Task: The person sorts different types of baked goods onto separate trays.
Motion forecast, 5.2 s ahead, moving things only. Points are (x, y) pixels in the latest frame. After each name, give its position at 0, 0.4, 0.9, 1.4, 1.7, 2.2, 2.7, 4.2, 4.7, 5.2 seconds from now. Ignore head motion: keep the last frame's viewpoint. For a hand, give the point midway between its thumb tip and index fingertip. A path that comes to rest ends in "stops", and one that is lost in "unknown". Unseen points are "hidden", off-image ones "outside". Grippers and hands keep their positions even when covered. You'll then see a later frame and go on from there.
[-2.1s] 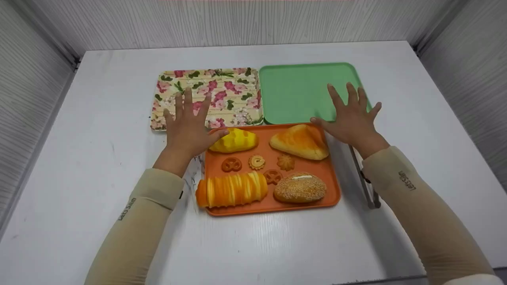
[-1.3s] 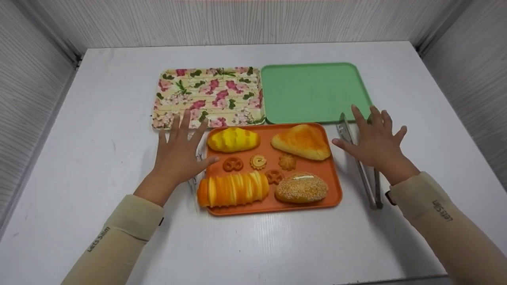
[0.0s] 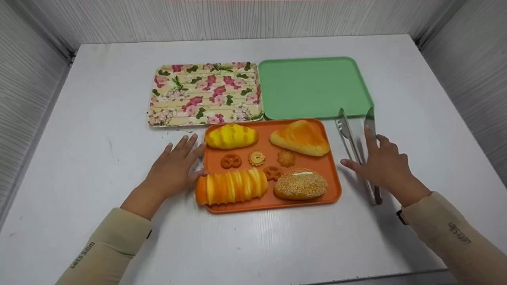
metal tongs: (362, 150) (362, 150) (361, 151) (366, 149) (376, 138) (364, 133) (348, 145) (353, 142) (356, 115) (359, 93)
triangular bread: (300, 137) (300, 137) (300, 137) (300, 137) (300, 137) (300, 137) (300, 137) (302, 129) (311, 98) (322, 78)
right hand: (351, 139) (352, 141) (358, 140) (364, 138) (370, 129) (353, 131) (341, 143) (344, 142) (349, 116) (353, 94)

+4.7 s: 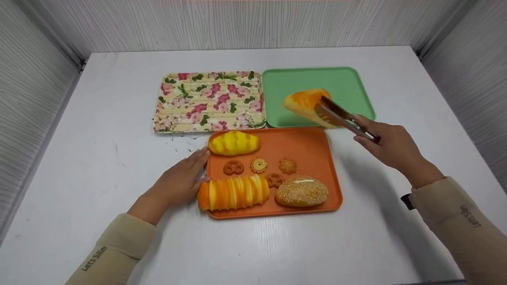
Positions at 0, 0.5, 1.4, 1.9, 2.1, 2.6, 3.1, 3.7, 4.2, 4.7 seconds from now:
metal tongs: (353, 124) (357, 104) (368, 89) (366, 90) (367, 90) (371, 93) (377, 92) (355, 119) (344, 155) (344, 175)
triangular bread: (313, 107) (324, 88) (343, 77) stops
right hand: (350, 125) (354, 104) (364, 88) (362, 88) (363, 89) (367, 88) (371, 87) (349, 117) (340, 156) (340, 174)

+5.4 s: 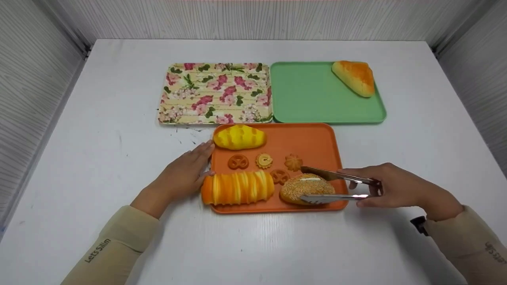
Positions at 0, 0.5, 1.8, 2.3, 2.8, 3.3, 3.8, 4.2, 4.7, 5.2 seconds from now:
metal tongs: (347, 187) (347, 183) (376, 116) (383, 110) (385, 110) (386, 110) (389, 104) (361, 109) (326, 121) (299, 127)
oval sesame bun: (307, 190) (306, 187) (341, 108) (353, 104) (356, 103) stops
right hand: (344, 185) (347, 182) (374, 118) (382, 110) (384, 109) (385, 110) (385, 106) (357, 111) (323, 120) (297, 125)

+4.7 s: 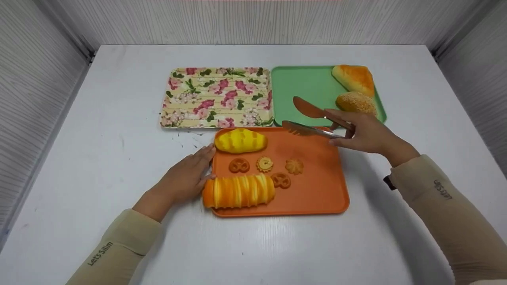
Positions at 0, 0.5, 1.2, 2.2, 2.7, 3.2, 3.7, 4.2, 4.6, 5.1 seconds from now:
metal tongs: (326, 124) (299, 131) (279, 135) (279, 131) (302, 106) (323, 91) (330, 86) stops
small yellow bread roll: (241, 141) (241, 141) (241, 141) (242, 131) (269, 101) (300, 82) (311, 78) (313, 82) stops
right hand: (323, 124) (297, 129) (275, 132) (276, 128) (299, 108) (322, 92) (332, 86) stops

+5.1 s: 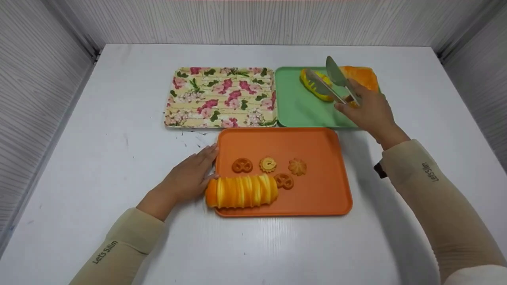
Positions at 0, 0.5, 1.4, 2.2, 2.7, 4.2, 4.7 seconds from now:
metal tongs: (338, 88) (316, 112) (294, 174) (293, 186) (292, 187) (333, 114) (334, 114)
long orange striped loaf: (242, 192) (242, 192) (242, 192) (242, 192) (242, 191) (300, 100) (304, 103)
right hand: (337, 88) (314, 112) (292, 171) (290, 183) (290, 185) (333, 116) (335, 116)

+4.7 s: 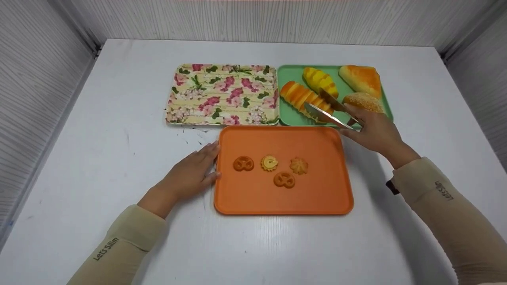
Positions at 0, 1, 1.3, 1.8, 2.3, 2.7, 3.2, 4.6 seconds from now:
metal tongs: (337, 113) (340, 130) (336, 146) (333, 162) (329, 166) (328, 167) (329, 162) (324, 159)
right hand: (338, 115) (337, 131) (334, 148) (330, 163) (327, 166) (327, 166) (327, 162) (324, 159)

